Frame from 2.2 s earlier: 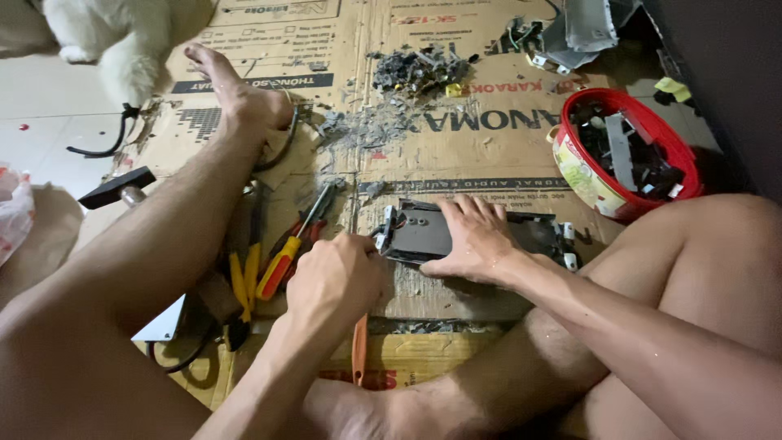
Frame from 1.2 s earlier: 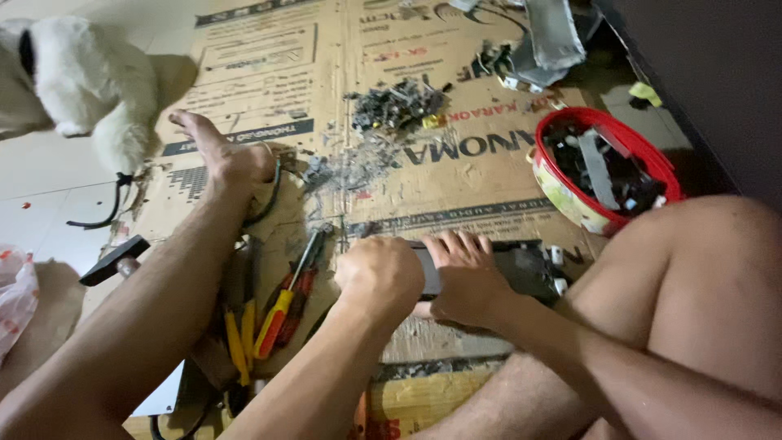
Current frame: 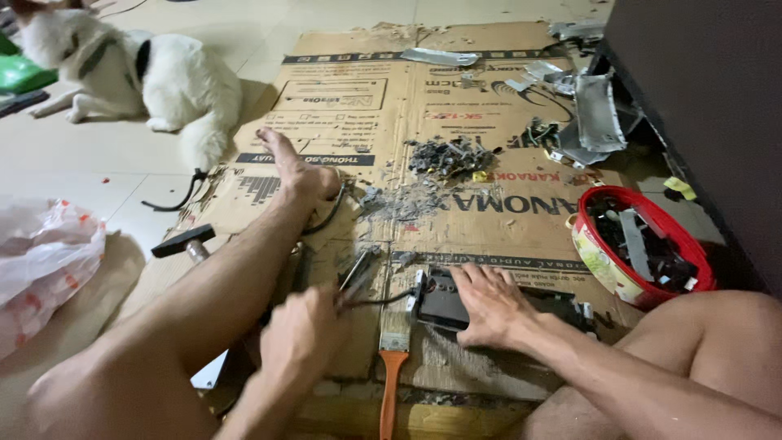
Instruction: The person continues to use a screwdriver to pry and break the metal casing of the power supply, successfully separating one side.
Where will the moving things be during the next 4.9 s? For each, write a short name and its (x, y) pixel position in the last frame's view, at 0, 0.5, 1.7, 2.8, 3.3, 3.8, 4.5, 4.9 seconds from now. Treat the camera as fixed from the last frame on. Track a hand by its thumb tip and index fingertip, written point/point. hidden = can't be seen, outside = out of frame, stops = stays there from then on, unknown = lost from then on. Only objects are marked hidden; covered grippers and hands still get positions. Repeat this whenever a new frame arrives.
dark metal power supply: (501, 309) (489, 304) (479, 291) (469, 272) (481, 306) (492, 315) (498, 316) (500, 315)
flat metal prying screwdriver: (352, 279) (329, 300) (389, 272) (370, 339) (376, 336) (409, 346) (414, 344) (417, 343)
left hand: (338, 318)/(334, 316) (301, 333)/(305, 330) (405, 294)/(400, 301) (370, 345)/(368, 360) (369, 348)/(370, 369) (390, 349)/(396, 369) (409, 328)/(402, 335) (416, 314)/(407, 324)
right hand: (457, 340)/(452, 264) (463, 351)/(431, 278) (486, 269)/(482, 286) (471, 312)/(467, 228) (515, 330)/(463, 270) (448, 354)/(460, 277) (439, 351)/(462, 281) (446, 345)/(462, 283)

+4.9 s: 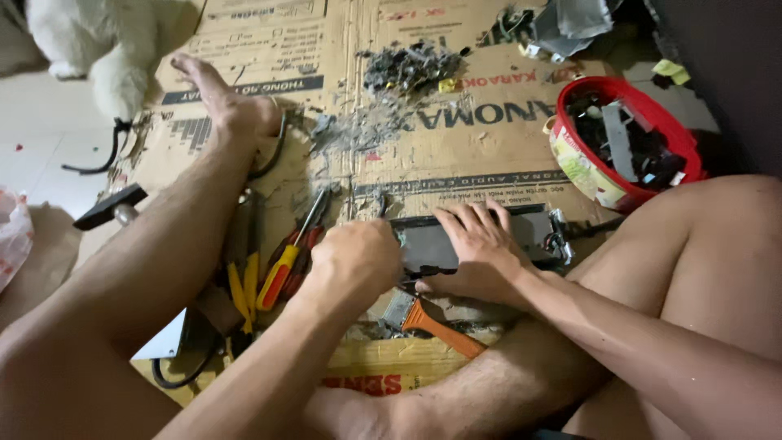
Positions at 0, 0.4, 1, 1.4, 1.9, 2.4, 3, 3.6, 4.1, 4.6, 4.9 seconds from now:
flat metal prying screwdriver: (384, 285) (388, 284) hidden hidden hidden (376, 267) stops
left hand: (382, 254)/(375, 266) (386, 295)/(386, 305) (363, 292)/(368, 302) (367, 284)/(370, 296) (386, 262)/(381, 267) (362, 269)/(367, 265) (358, 253)/(359, 258) (397, 247)/(371, 248) (363, 277)/(359, 288) (350, 266)/(344, 274) (365, 259)/(342, 272)
right hand: (422, 280)/(434, 213) (418, 286)/(433, 207) (415, 286)/(437, 211) (419, 285)/(437, 212) (412, 284)/(436, 212) (411, 286)/(436, 212) (415, 282)/(437, 212) (423, 277)/(441, 215) (415, 282)/(435, 212) (456, 239)/(439, 212) (464, 246)/(434, 210)

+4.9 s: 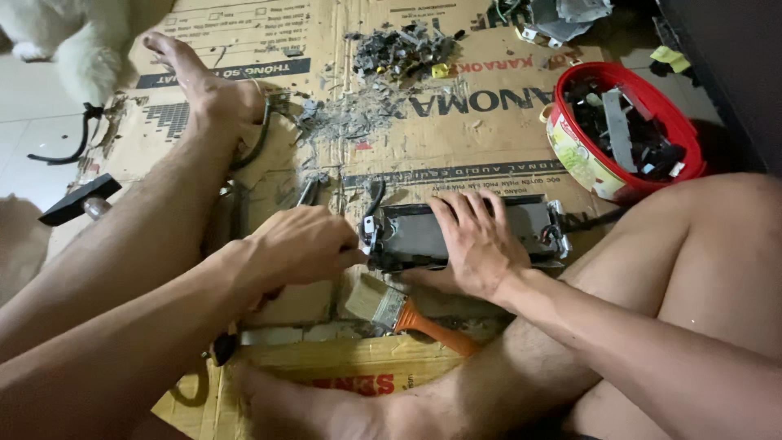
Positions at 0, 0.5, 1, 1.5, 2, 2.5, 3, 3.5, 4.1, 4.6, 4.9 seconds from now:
flat metal prying screwdriver: (365, 258) (365, 257) (365, 257) (365, 256) hidden hidden hidden hidden hidden (375, 273) (372, 275)
left hand: (357, 254)/(332, 268) (360, 288)/(348, 302) (361, 264)/(360, 273) (353, 254)/(338, 265) (357, 277)/(357, 288) (358, 263)/(355, 277) (373, 250)/(353, 260) (360, 266)/(350, 279) (367, 262)/(356, 269) (367, 301)/(358, 308) (342, 282)/(346, 297)
right hand: (459, 239)/(428, 201) (410, 272)/(426, 199) (401, 279)/(426, 201) (410, 274)/(432, 202) (411, 285)/(424, 206) (411, 288)/(424, 206) (444, 236)/(428, 209) (417, 281)/(423, 206) (437, 221)/(427, 207) (409, 290)/(425, 207) (408, 287)/(426, 207)

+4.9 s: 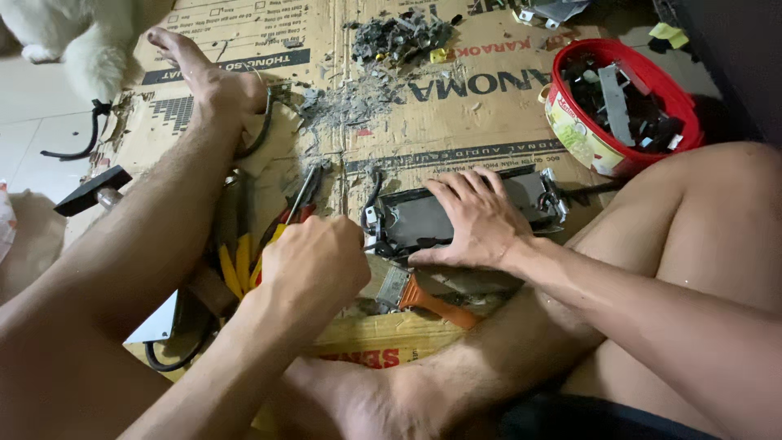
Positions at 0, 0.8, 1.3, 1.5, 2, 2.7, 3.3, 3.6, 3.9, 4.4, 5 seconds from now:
flat metal prying screwdriver: (374, 250) (366, 253) (368, 249) (369, 248) (361, 251) (352, 266) (350, 246) (351, 243) (352, 239) (354, 233) hidden
orange-handled paintbrush: (419, 297) (419, 297) (419, 297) (419, 297) (419, 297) (419, 297) (419, 297) (419, 297) (419, 297) (401, 292) (275, 209)
gray chunk of potting compound: hidden hidden hidden hidden hidden (393, 237) (439, 115) stops
left hand: (345, 255)/(348, 271) (361, 254)/(360, 249) (372, 258)/(368, 268) (367, 250)/(360, 262) (354, 227)/(329, 256) (360, 261)/(351, 296) (326, 254)/(326, 263) (341, 254)/(350, 258) (354, 238)/(360, 247) (332, 229)/(339, 236) (326, 229)/(334, 234)
right hand: (409, 263)/(426, 185) (411, 258)/(424, 184) (411, 261)/(424, 185) (412, 259)/(424, 185) (409, 259)/(426, 184) (373, 259)/(382, 223) (394, 263)/(416, 190) (404, 258)/(420, 184) (401, 261)/(421, 184) (406, 306)/(395, 256) (396, 234)/(395, 185)

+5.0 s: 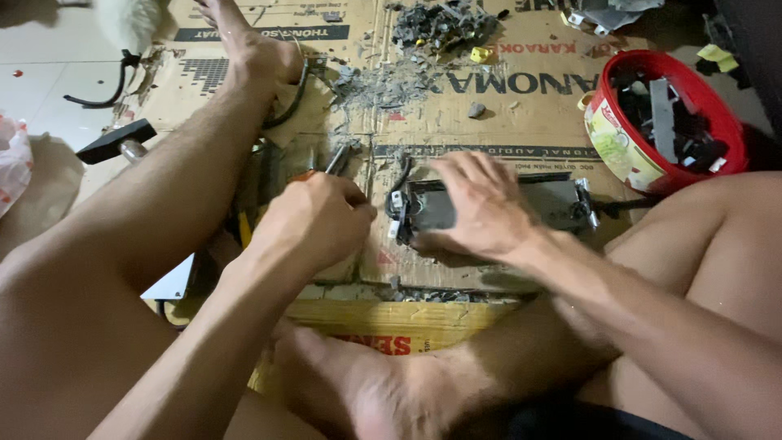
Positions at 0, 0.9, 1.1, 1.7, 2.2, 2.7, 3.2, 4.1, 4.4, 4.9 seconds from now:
left hand: (365, 208)/(368, 214) (414, 220)/(398, 226) (421, 244)/(412, 254) (411, 230)/(402, 238) (418, 219)/(407, 226) (422, 217)/(415, 229) (454, 250)/(439, 254) (411, 239)/(410, 246) stops
right hand: (425, 223)/(429, 173) (435, 248)/(463, 178) (441, 244)/(461, 174) (439, 247)/(465, 175) (444, 244)/(466, 175) (436, 251)/(465, 173) (467, 225)/(464, 176) (424, 227)/(462, 177) stops

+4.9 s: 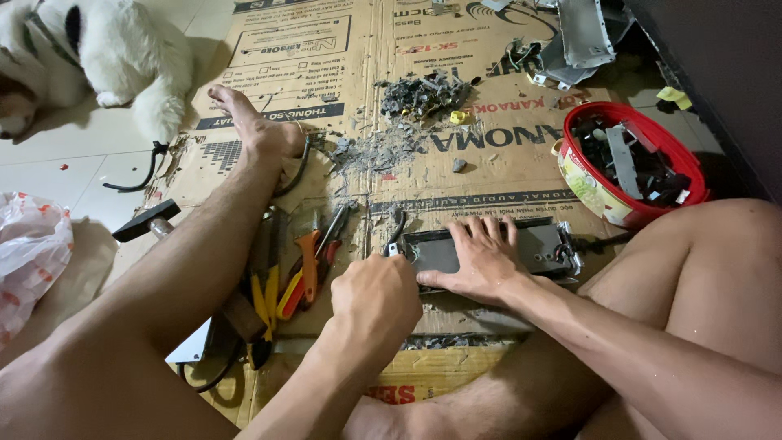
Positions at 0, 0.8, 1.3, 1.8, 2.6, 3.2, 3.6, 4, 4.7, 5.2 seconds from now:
flat metal prying screwdriver: hidden hidden hidden hidden hidden (406, 274) (411, 290) hidden hidden (395, 301)
left hand: (398, 289)/(399, 300) (427, 277)/(414, 294) (395, 281)/(397, 288) (425, 282)/(409, 288) (460, 289)/(436, 273) (384, 273)/(381, 290) (406, 300)/(401, 320) (398, 292)/(401, 299) (413, 288)/(413, 298) (388, 314)/(397, 305)
right hand: (415, 277)/(446, 227) (431, 277)/(447, 229) (425, 273)/(450, 231) (436, 276)/(447, 229) (432, 273)/(446, 226) (424, 276)/(442, 225) (429, 274)/(445, 224) (422, 276)/(447, 227) stops

